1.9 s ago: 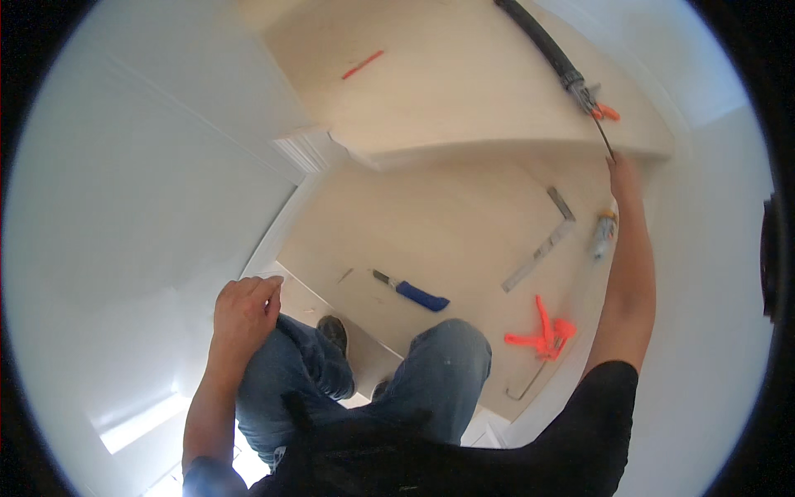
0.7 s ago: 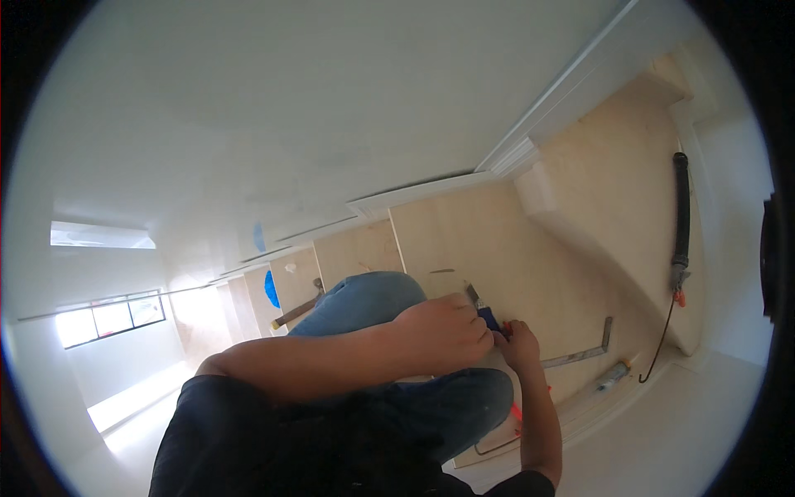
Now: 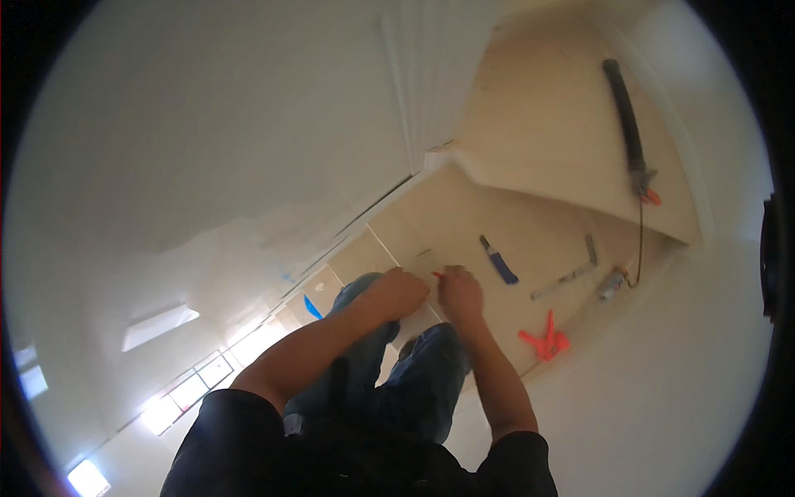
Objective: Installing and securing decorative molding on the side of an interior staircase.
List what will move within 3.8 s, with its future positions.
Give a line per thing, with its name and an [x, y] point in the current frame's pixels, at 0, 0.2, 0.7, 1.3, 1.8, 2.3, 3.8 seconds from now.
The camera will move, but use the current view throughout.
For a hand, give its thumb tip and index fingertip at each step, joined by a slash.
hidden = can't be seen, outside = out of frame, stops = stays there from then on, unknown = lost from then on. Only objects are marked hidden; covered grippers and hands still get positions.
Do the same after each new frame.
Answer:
red pencil: [440, 276] [409, 325] hidden hidden hidden hidden hidden
left hand: [416, 297]/[414, 296] [375, 317]/[376, 312] [248, 452]/[251, 445] [309, 486]/[311, 477] [313, 473]/[317, 465] [254, 448]/[262, 442] unknown
right hand: [443, 280]/[447, 277] [414, 324]/[418, 319] [509, 441]/[517, 441] [568, 406]/[570, 396] [537, 433]/[544, 420] [539, 439]/[536, 427] unknown

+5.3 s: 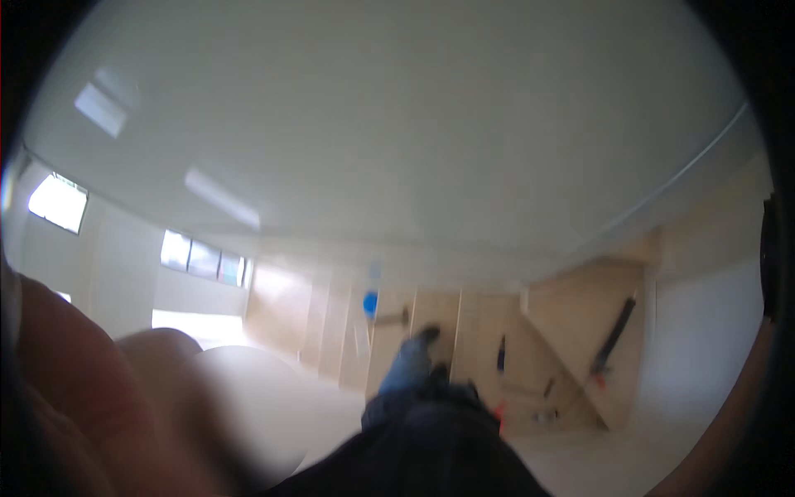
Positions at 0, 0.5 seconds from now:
left hand: [88, 293]/[99, 190] [175, 387]/[149, 337]

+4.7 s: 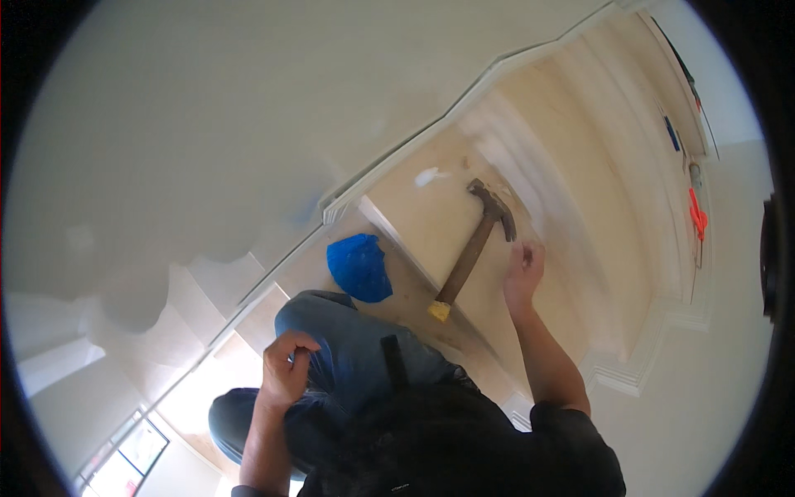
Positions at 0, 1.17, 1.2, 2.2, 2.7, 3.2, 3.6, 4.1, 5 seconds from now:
small white molding piece: hidden [463, 237] [460, 251] [398, 336] [388, 340] [406, 264] [347, 193] [337, 198] [338, 197]
left hand: [299, 350]/[312, 346] [365, 366]/[373, 355] [380, 356]/[387, 342] [389, 348]/[389, 341] [385, 351]/[385, 344] [351, 293]/[355, 293] [339, 205]/[336, 225] stops
right hand: [516, 245]/[521, 240] [474, 243]/[465, 243] [472, 260]/[461, 259] [417, 349]/[404, 339] [406, 346]/[394, 334] [416, 268]/[410, 254] [356, 191]/[353, 181] [343, 195]/[337, 192] [340, 192]/[338, 190]

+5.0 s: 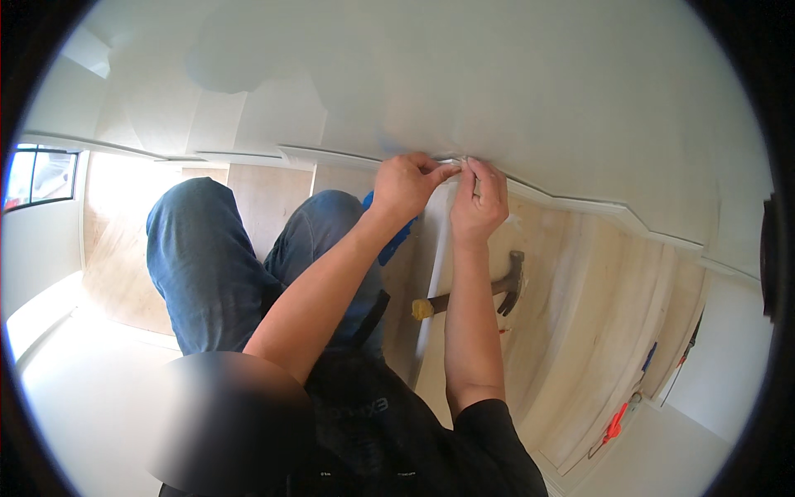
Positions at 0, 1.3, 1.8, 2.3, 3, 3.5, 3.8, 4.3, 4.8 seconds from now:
small white glue bottle: [506, 218] [506, 218] [505, 219] [478, 203] [467, 195] [479, 194] [484, 191] [486, 190] [488, 185]
right hand: [466, 164]/[470, 160] [446, 217]/[453, 215] [490, 222]/[509, 219] [468, 211]/[474, 198] [474, 200]/[470, 190] [484, 200]/[483, 189] [488, 197]/[486, 187] [493, 196]/[489, 186] [497, 188]/[493, 179]

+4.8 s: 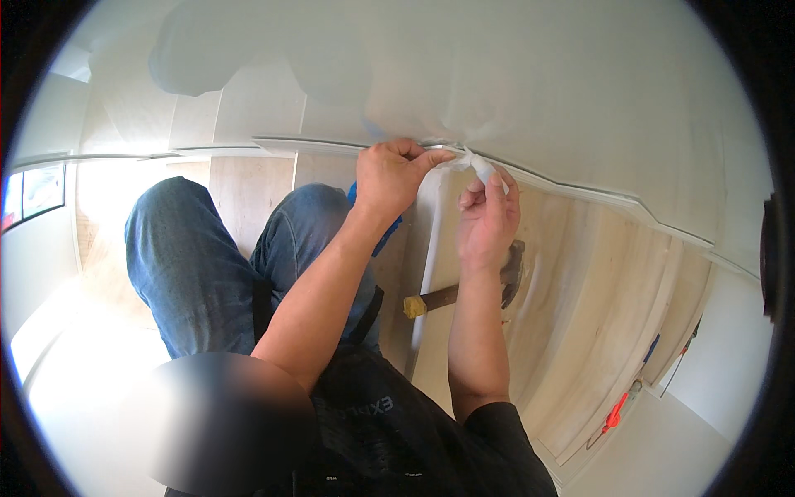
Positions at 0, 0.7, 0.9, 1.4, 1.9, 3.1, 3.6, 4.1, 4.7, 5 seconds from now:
small white glue bottle: [486, 171] [494, 170] [497, 177] [476, 178] [491, 173] [490, 183] [473, 181] [468, 177] stops
right hand: [496, 176]/[491, 165] [500, 169]/[500, 161] [504, 180]/[502, 169] [483, 187]/[476, 177] [497, 183]/[495, 170] [494, 189]/[494, 180] [476, 191]/[474, 185] [473, 183]/[467, 181] [476, 179]/[466, 182] [477, 178]/[468, 182]

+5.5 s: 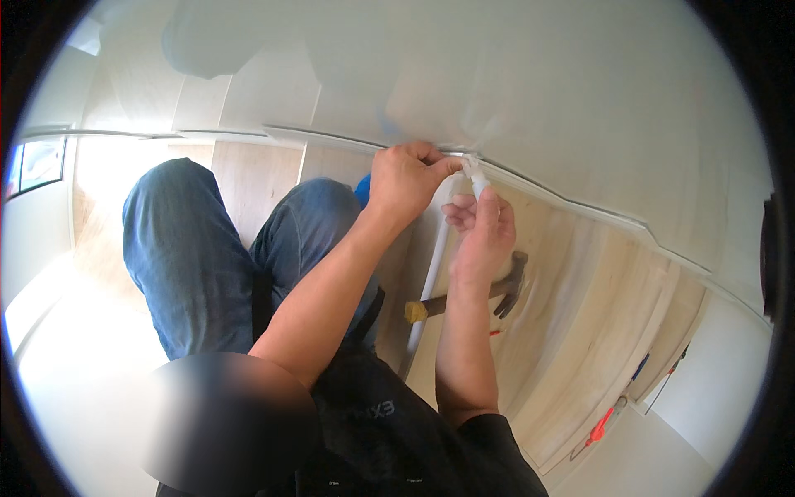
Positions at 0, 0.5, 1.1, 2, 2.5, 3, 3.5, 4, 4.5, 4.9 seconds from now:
small white molding piece: [466, 160] [471, 159] [465, 159] [466, 161] [466, 161] [463, 157] [471, 160] [447, 152] [464, 161] [461, 157]
small white glue bottle: [494, 199] [505, 212] [505, 224] hidden hidden hidden hidden hidden hidden hidden
left hand: [460, 163]/[437, 166] [464, 164]/[436, 168] [458, 162]/[435, 171] [453, 163]/[430, 171] [454, 163]/[431, 170] [434, 189]/[407, 183] [288, 219]/[284, 205] [290, 219]/[288, 207] [419, 199]/[414, 196] [432, 180]/[428, 171]

